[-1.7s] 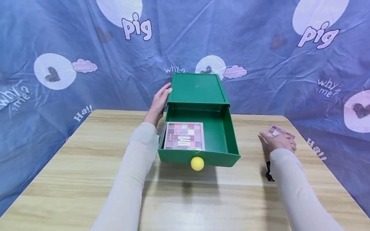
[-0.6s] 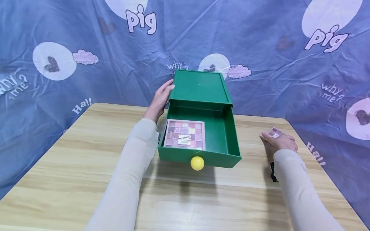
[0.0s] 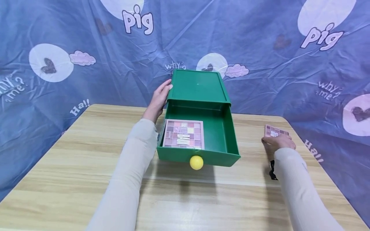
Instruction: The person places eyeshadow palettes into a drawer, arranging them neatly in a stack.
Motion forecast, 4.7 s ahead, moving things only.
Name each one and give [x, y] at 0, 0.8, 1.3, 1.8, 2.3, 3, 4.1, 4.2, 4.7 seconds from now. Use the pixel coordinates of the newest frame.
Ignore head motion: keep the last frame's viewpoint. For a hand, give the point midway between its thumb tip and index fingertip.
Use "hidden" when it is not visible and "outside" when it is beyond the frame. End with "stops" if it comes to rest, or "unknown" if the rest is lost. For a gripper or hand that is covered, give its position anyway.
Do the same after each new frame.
pink eyeshadow palette: [276, 133] [280, 135] [278, 126] [270, 115] [267, 108] [265, 93] [231, 96] [226, 99] [205, 113]
right hand: [281, 140] [283, 143] [284, 134] [276, 125] [275, 118] [277, 104] [244, 103] [240, 104] [219, 116]

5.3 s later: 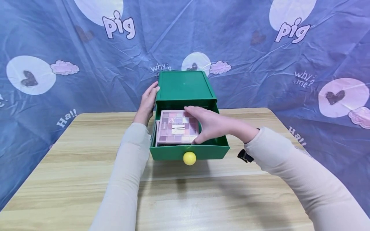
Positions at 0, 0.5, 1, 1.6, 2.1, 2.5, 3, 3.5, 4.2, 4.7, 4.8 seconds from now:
pink eyeshadow palette: [178, 127] [175, 131] [174, 131] [174, 131] [174, 131] [174, 131] [174, 131] [174, 131] [175, 125] [175, 114] [175, 112]
green drawer with yellow knob: [188, 131] [188, 131] [188, 131] [188, 131] [188, 131] [188, 131] [188, 131] [188, 130] [189, 127] [189, 120] [189, 118]
right hand: [191, 125] [186, 129] [187, 128] [194, 124] [205, 148] [207, 178] [193, 177] [190, 164] [191, 152] [190, 138] [190, 134]

